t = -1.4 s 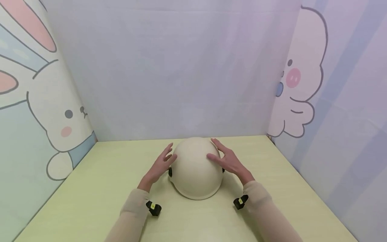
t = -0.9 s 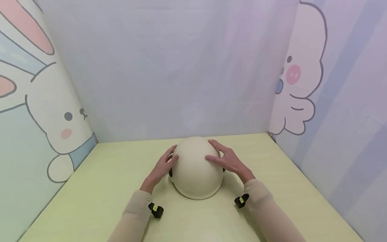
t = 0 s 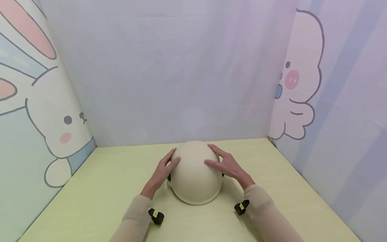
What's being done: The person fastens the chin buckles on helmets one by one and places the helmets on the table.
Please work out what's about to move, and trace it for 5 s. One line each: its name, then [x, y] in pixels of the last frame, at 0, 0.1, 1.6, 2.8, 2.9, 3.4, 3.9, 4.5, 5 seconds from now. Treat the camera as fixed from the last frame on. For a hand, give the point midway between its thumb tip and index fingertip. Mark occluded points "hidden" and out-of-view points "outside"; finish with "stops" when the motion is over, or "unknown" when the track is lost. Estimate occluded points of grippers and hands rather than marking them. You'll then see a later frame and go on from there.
cream helmet with black lining and chin straps: [195, 172] [195, 172] [196, 168] [197, 161] [197, 160] [198, 159] stops
right hand: [208, 154] [208, 154] [201, 157] [209, 148] [210, 148] [210, 146] stops

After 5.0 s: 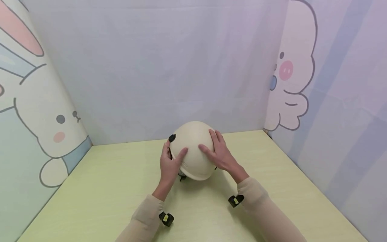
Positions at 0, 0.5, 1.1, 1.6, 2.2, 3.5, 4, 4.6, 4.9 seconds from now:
left hand: [177, 144] [178, 144] [178, 142] [185, 147] [186, 156] [188, 158] stops

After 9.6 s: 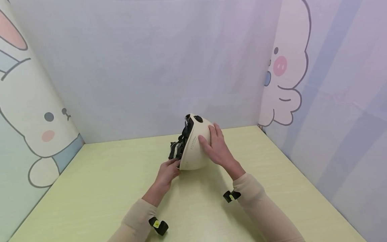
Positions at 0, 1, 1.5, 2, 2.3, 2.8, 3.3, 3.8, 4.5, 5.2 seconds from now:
cream helmet with black lining and chin straps: [195, 143] [195, 144] [194, 144] [192, 145] [191, 145] [191, 145] [190, 146] [190, 146] stops
left hand: [178, 161] [179, 161] [179, 160] [169, 160] [168, 159] [173, 159] [176, 160] [176, 159] [168, 154] [162, 149]
right hand: [205, 131] [206, 128] [207, 129] [208, 131] [209, 132] [210, 132] [211, 132] [209, 130] [212, 131] [212, 139]

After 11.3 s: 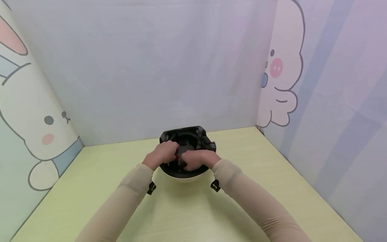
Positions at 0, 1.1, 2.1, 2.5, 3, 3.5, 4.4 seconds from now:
left hand: [175, 157] [175, 153] [176, 149] stops
right hand: [185, 171] [183, 169] [181, 148] [181, 145] [182, 147] [184, 144] [186, 143]

